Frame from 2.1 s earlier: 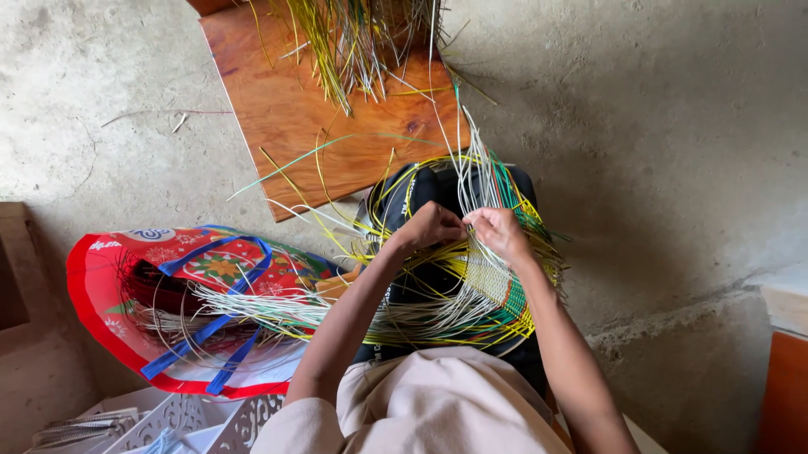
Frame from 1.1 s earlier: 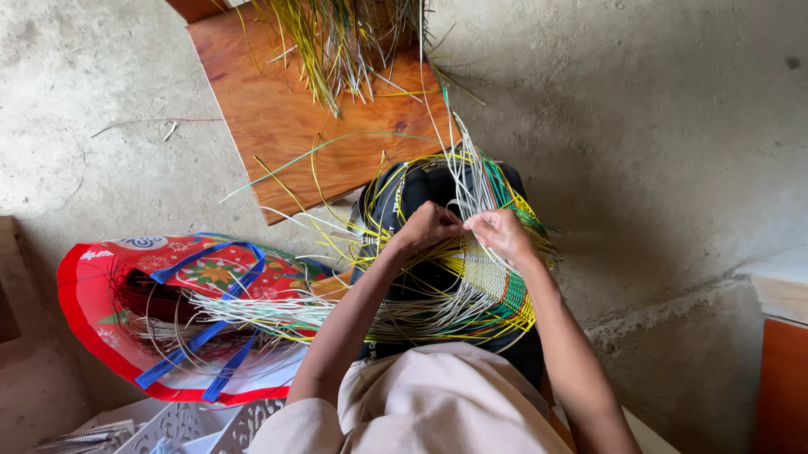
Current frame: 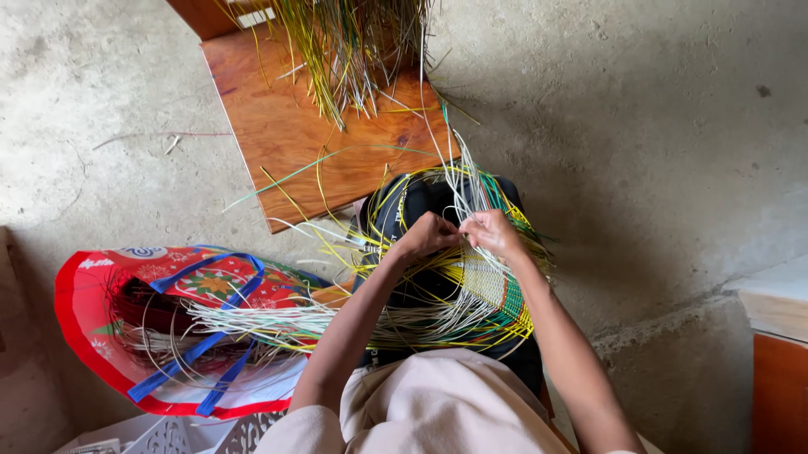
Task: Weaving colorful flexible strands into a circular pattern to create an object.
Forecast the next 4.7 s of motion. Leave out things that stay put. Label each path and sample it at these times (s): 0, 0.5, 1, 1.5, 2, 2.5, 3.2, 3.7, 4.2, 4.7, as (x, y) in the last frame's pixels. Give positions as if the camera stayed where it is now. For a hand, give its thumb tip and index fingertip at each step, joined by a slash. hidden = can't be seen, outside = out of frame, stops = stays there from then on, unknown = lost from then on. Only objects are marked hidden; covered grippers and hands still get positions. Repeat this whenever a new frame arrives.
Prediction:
left hand: (461, 244)/(459, 241) (460, 237)/(459, 234) (463, 240)/(461, 236) (460, 232)/(459, 230) (466, 241)/(458, 237) (461, 231)/(455, 234) (462, 238)/(459, 237) (464, 229)/(459, 230) (472, 240)/(463, 234) (477, 233)/(460, 231)

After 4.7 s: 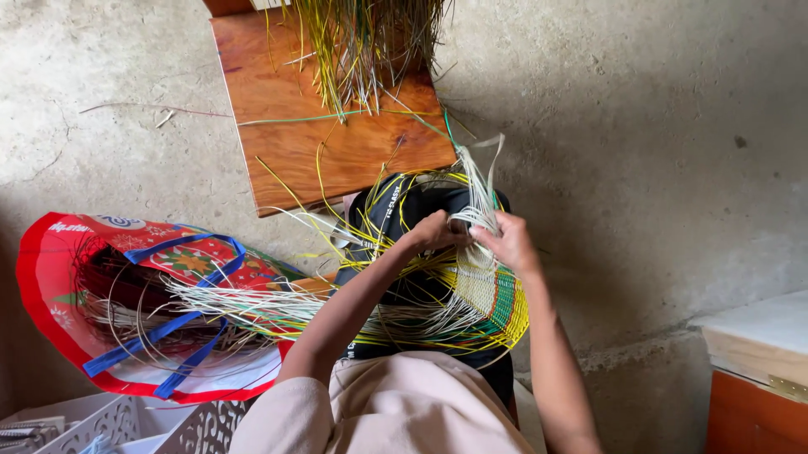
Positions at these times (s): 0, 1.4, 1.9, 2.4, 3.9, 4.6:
right hand: (473, 234)/(480, 240) (464, 229)/(468, 236) (468, 245)/(480, 254) (472, 223)/(480, 214) (473, 238)/(482, 244) (470, 232)/(478, 236)

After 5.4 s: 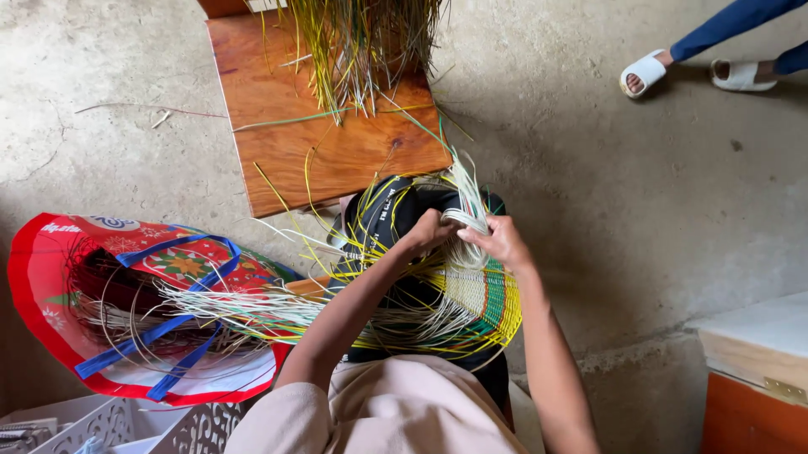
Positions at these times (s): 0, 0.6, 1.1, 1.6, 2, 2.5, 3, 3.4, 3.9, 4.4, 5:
left hand: (464, 229)/(454, 233) (466, 234)/(451, 236) (472, 245)/(460, 237) (458, 231)/(450, 232) (467, 237)/(453, 239) (459, 232)/(453, 230) (470, 239)/(455, 239) (463, 228)/(456, 229) (472, 237)/(462, 232) (460, 226)/(453, 228) (468, 231)/(455, 237)
right hand: (460, 236)/(467, 236) (464, 239)/(469, 242) (461, 227)/(468, 238) (461, 239)/(470, 246) (476, 235)/(483, 248) (458, 235)/(471, 235) (472, 232)/(476, 230) (457, 226)/(471, 230) (459, 215)/(462, 220) (460, 227)/(476, 228) (474, 224)/(480, 237)

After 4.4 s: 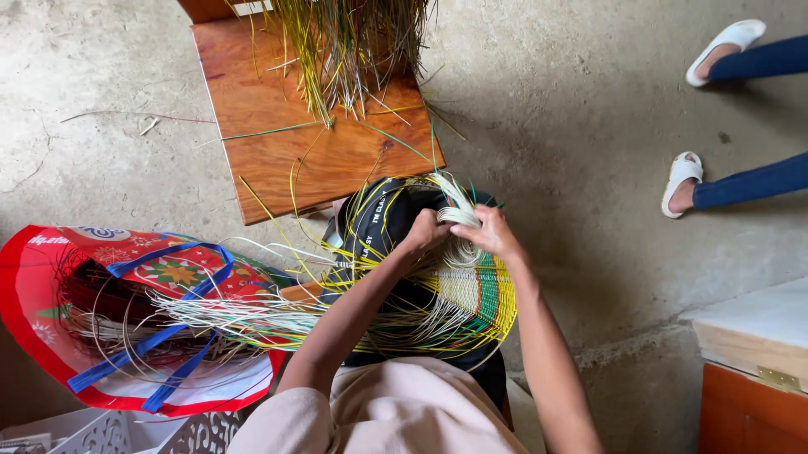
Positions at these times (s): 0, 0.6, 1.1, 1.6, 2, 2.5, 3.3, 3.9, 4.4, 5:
partly woven white, green and yellow straw piece: (462, 289) (463, 289) (462, 287) (461, 288) (459, 285) (461, 285) (464, 278) (469, 270) (459, 258) (444, 248)
left hand: (454, 227)/(447, 229) (462, 232)/(449, 238) (463, 227)/(458, 227) (462, 233)/(451, 235) (458, 224)/(455, 224) (456, 228)/(446, 227) (482, 216)/(486, 182) (462, 160)/(461, 132) (435, 121)/(426, 101) (375, 104)/(376, 93)
right hand: (454, 229)/(469, 230) (467, 225)/(474, 238) (464, 217)/(473, 214) (472, 236)/(481, 241) (455, 216)/(459, 214) (458, 229)/(462, 224) (472, 240)/(480, 234) (488, 252)/(492, 245) (491, 255)/(495, 248) (494, 286)/(498, 277)

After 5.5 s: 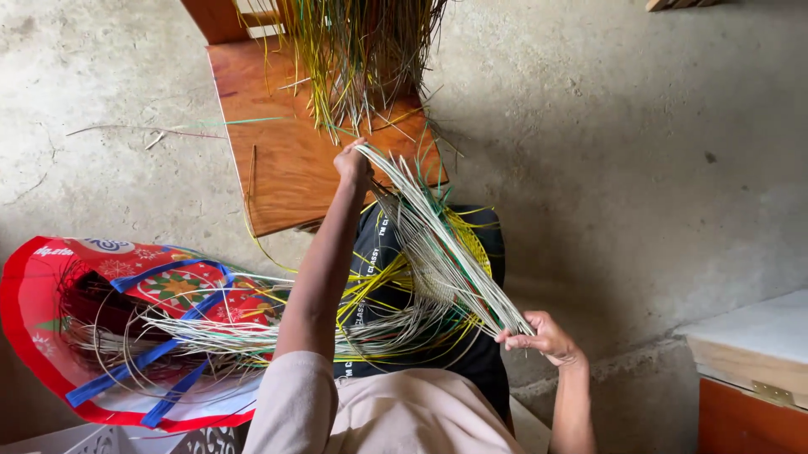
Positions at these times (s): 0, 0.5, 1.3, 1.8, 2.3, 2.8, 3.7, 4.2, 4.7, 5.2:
partly woven white, green and yellow straw piece: (442, 267) (439, 270) (435, 268) (447, 265) (462, 285) (461, 292) (459, 302) stops
left hand: (364, 137)/(363, 140) (355, 135)/(352, 140) (298, 115)/(303, 125) (421, 182)/(416, 174) (466, 235)/(453, 227) (464, 245)/(460, 244) (466, 253)/(467, 256) stops
right hand: (502, 342)/(503, 334) (519, 341)/(516, 344) (533, 336)/(521, 343) (514, 263)/(515, 257) (497, 291)/(503, 288) (494, 299)/(505, 292) (511, 274)/(514, 276) (480, 256)/(486, 233) (471, 245)/(473, 241) (470, 241)/(471, 241)

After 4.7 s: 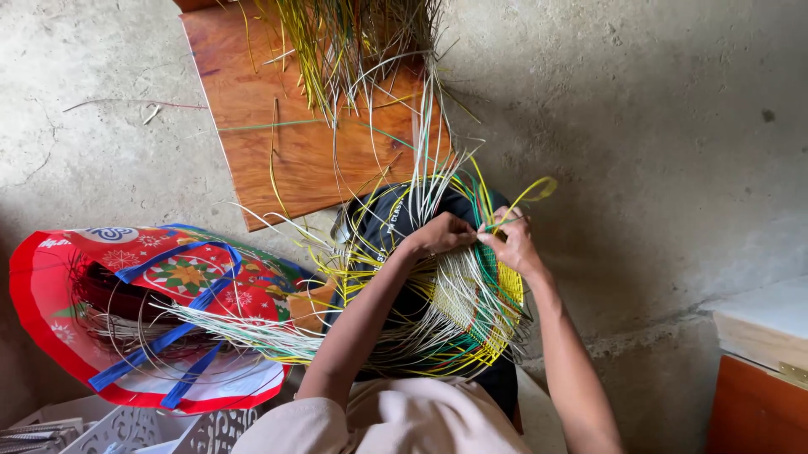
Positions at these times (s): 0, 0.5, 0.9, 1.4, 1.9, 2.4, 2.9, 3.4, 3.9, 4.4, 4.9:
left hand: (473, 239)/(473, 244) (475, 242)/(473, 244) (475, 233)/(472, 238) (474, 237)/(469, 237) (474, 233)/(472, 240) (478, 238)/(475, 236) (484, 240)/(480, 239) (482, 231)/(476, 233) (481, 228)/(473, 229) (482, 231)/(467, 229) (483, 227)/(472, 224)
right hand: (479, 235)/(481, 231) (479, 228)/(480, 228) (478, 241)/(479, 238) (478, 228)/(481, 223) (478, 237)/(482, 236) (477, 215)/(480, 211) (484, 222)/(486, 221) (482, 240)/(487, 231) (479, 225)/(481, 219) (479, 214)/(482, 212) (490, 224)/(490, 221)

